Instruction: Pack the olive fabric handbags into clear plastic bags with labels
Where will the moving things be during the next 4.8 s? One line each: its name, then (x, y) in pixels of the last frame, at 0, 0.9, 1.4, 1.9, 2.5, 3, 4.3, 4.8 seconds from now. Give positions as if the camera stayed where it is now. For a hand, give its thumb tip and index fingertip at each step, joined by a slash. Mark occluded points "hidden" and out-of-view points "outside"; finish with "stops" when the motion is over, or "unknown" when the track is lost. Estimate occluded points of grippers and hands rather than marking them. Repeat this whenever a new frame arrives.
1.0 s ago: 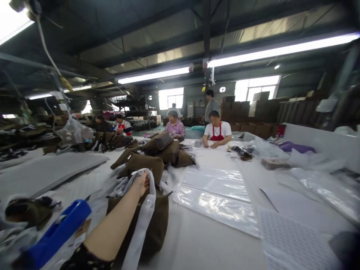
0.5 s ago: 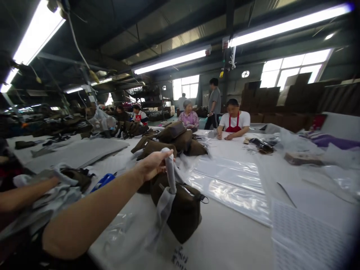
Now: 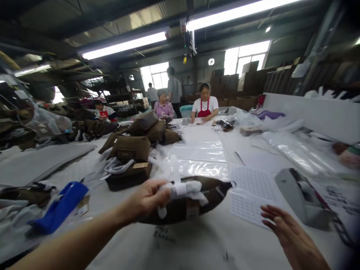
olive fabric handbag: (186, 201) (160, 230) (188, 226) (189, 263) (198, 236) (198, 222) (188, 201) (191, 206)
left hand: (172, 187)/(168, 200) (169, 187)/(167, 202) (166, 241)/(167, 262) (152, 233)/(153, 228) (173, 250)/(164, 222) (172, 237)/(164, 213) (194, 205)/(194, 197) unknown

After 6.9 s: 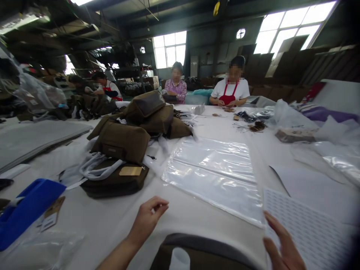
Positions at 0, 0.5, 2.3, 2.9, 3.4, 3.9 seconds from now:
olive fabric handbag: (202, 256) (202, 256) (202, 256) (202, 256) outside outside
clear plastic bag: (214, 174) (211, 172) (209, 194) (208, 230) outside outside
left hand: (168, 206)/(169, 207) (196, 174)/(191, 178) (152, 196)/(151, 197) unknown
right hand: (262, 238)/(265, 216) (223, 194)/(220, 198) (289, 233)/(285, 232) unknown

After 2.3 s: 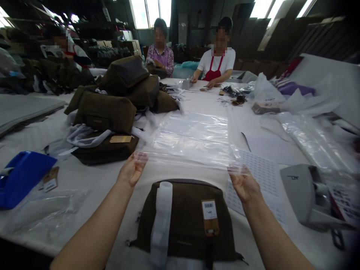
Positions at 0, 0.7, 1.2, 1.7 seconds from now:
clear plastic bag: (188, 149) (187, 167) (185, 186) (182, 207)

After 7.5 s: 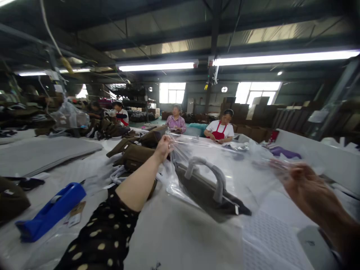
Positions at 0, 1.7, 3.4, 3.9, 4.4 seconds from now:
olive fabric handbag: (207, 195) (231, 220) (266, 235) (266, 235) (240, 242)
clear plastic bag: (217, 180) (232, 218) (272, 237) (272, 237) (241, 241)
white label sheet: (270, 241) (270, 241) (283, 248) (283, 246) (280, 243)
left hand: (171, 137)/(173, 140) (219, 223)/(224, 220) (267, 254)/(269, 252) (273, 255)/(270, 249) (264, 249)/(268, 248)
right hand: (292, 171)/(290, 173) outside/(270, 262) (272, 258)/(269, 258) (273, 261)/(270, 260) (271, 258)/(269, 264)

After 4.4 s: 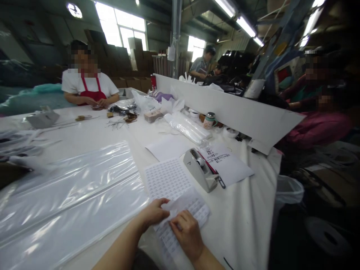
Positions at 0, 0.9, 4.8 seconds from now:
white label sheet: (175, 199) (183, 197) (183, 197)

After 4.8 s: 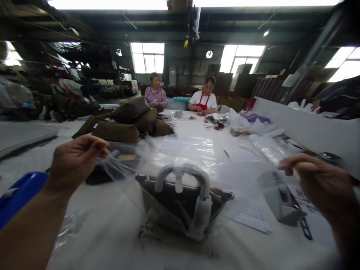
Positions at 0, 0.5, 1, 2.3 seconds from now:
olive fabric handbag: (181, 206) (178, 218) (178, 223) (176, 171)
clear plastic bag: (186, 191) (180, 208) (184, 203) (182, 190)
left hand: (108, 144)/(106, 147) (77, 211)/(121, 167) (102, 177)/(103, 180) (144, 195)/(147, 201)

